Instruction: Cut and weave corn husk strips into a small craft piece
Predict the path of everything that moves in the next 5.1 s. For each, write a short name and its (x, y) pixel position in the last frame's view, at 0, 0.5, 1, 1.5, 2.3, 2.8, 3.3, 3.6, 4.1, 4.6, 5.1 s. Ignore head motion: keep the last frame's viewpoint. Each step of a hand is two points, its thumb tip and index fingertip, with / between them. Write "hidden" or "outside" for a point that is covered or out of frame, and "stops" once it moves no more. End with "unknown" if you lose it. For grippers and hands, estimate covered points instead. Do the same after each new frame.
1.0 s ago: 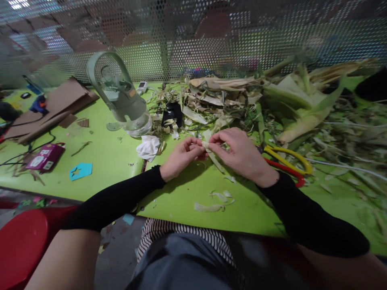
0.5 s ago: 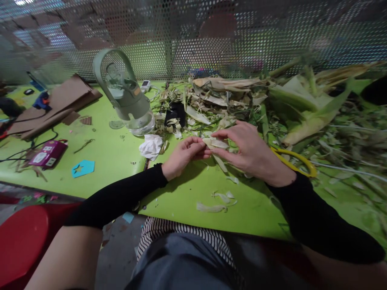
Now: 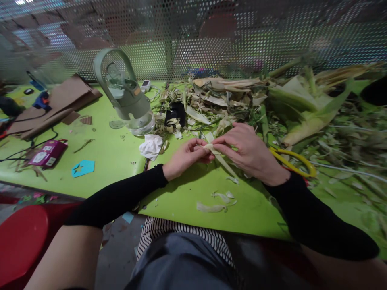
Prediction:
woven pale corn husk strips: (210, 146) (209, 147) (212, 144) (210, 142) (218, 144) (222, 147) (221, 150) (226, 148) (204, 142) (211, 144) (217, 148)
left hand: (213, 147)/(206, 147) (216, 148)/(206, 150) (213, 146)/(208, 149) (212, 144)/(208, 147) (211, 151)/(221, 148) (209, 154)/(215, 158) (213, 155)/(216, 158) (224, 148)/(219, 160) (221, 146)/(207, 143) (223, 152)/(212, 149) (218, 157)/(215, 165)
right hand: (212, 143)/(212, 149) (210, 145)/(211, 146) (213, 142)/(217, 145) (214, 138)/(218, 142) (215, 130)/(212, 148) (213, 136)/(216, 130) (213, 134)/(221, 146) (220, 128)/(221, 141) (203, 150)/(212, 157) (210, 139)/(213, 149) (211, 135)/(212, 136)

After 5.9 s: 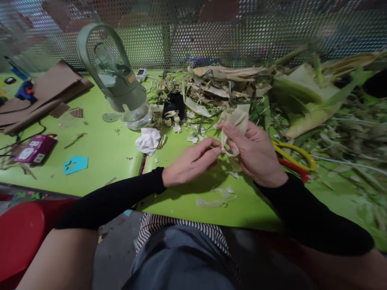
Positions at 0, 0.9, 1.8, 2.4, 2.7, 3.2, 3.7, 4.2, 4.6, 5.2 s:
woven pale corn husk strips: (227, 145) (206, 137) (215, 136) (211, 141) (210, 142) (208, 140) (208, 140) (206, 142) stops
left hand: (225, 149)/(222, 155) (219, 139)/(208, 138) (216, 139)/(204, 145) (218, 133)/(206, 138) (216, 131)/(204, 135) (205, 121)/(196, 128) (205, 122)/(197, 129) (204, 120)/(196, 126) (204, 119)/(196, 126) (203, 115)/(195, 125)
right hand: (219, 122)/(218, 130) (206, 148)/(217, 154) (205, 142)/(207, 139) (200, 145)/(200, 145) (202, 144)/(205, 147) (200, 146)/(201, 145) (201, 147)/(196, 145) (198, 151)/(202, 157) (197, 153)/(202, 159) (200, 150)/(200, 157)

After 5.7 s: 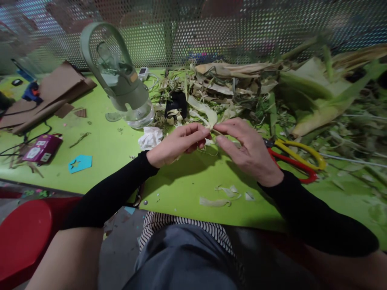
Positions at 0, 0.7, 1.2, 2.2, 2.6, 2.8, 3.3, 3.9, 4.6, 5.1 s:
woven pale corn husk strips: (212, 130) (213, 136) (216, 134) (215, 133) (212, 139) (212, 137) (209, 135) (213, 142) (212, 139) (211, 137)
left hand: (218, 129)/(205, 140) (210, 137)/(206, 145) (209, 139)/(205, 142) (214, 139)/(211, 138) (226, 143)/(214, 142) (227, 138)/(214, 141) (217, 136)/(209, 139) (213, 145)/(210, 148) (209, 141)/(208, 137) (212, 144)/(203, 148)
right hand: (214, 135)/(205, 134) (212, 138)/(213, 143) (207, 134)/(207, 137) (206, 132)/(211, 136) (210, 131)/(212, 128) (211, 132)/(213, 127) (215, 131)/(211, 130) (211, 133)/(215, 140) (208, 132)/(214, 139) (203, 137)/(209, 140)

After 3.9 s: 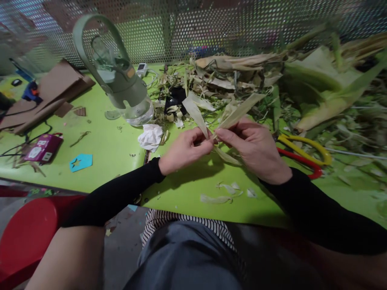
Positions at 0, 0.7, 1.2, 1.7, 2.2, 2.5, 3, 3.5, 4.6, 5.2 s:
left hand: (214, 141)/(211, 145) (210, 138)/(209, 134) (213, 140)/(204, 144) (219, 143)/(212, 140) (216, 148)/(210, 150) (214, 151)/(209, 153) (214, 139)/(208, 140) (206, 137)/(203, 138) (217, 144)/(207, 144) (210, 135)/(211, 136)
right hand: (211, 129)/(216, 136) (209, 128)/(215, 135) (204, 133)/(210, 137) (208, 131)/(210, 132) (209, 132)/(210, 132) (208, 134)/(210, 134) (207, 131)/(211, 134) (211, 139)/(214, 143) (210, 130)/(216, 138) (212, 124)/(217, 135)

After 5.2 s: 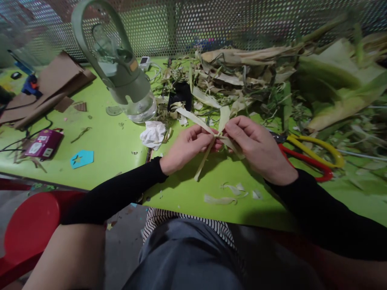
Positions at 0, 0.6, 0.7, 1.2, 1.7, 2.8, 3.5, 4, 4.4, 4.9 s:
woven pale corn husk strips: (217, 135) (209, 129) (207, 128) (211, 133) (209, 128) (209, 128) (206, 130) (206, 127) (206, 129) (213, 130)
left hand: (216, 134)/(217, 134) (211, 127)/(211, 129) (209, 124)/(208, 126) (216, 130)/(211, 133) (209, 128)/(213, 125) (208, 126)/(210, 130) (218, 133)/(207, 135) (203, 127)/(208, 128) (211, 129)/(207, 132) (215, 132)/(211, 134)
right hand: (220, 122)/(223, 134) (212, 131)/(217, 129) (213, 134)/(213, 127) (205, 159)/(193, 162) (220, 123)/(223, 135) (222, 118)/(216, 132) (210, 144)/(214, 155) (213, 139)/(217, 151) (203, 148)/(196, 146) (218, 125)/(213, 131)

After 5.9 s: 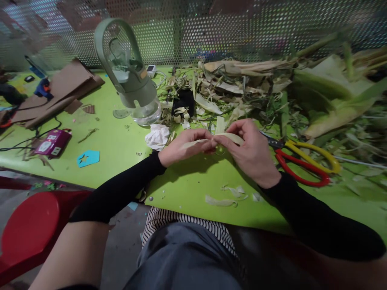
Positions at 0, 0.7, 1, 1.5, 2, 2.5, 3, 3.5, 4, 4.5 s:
left hand: (222, 144)/(213, 147) (216, 134)/(215, 141) (213, 132)/(213, 139) (210, 147)/(207, 154) (214, 149)/(210, 154) (216, 137)/(211, 143) (213, 146)/(211, 149) (220, 144)/(213, 146) (218, 142)/(212, 144) (218, 142)/(213, 140)
right hand: (213, 134)/(224, 133) (213, 133)/(217, 131) (215, 134)/(217, 135) (210, 145)/(207, 147) (212, 139)/(212, 143) (214, 137)/(215, 141) (213, 141)/(214, 144) (213, 135)/(222, 114) (218, 130)/(218, 134) (216, 140)/(208, 140)

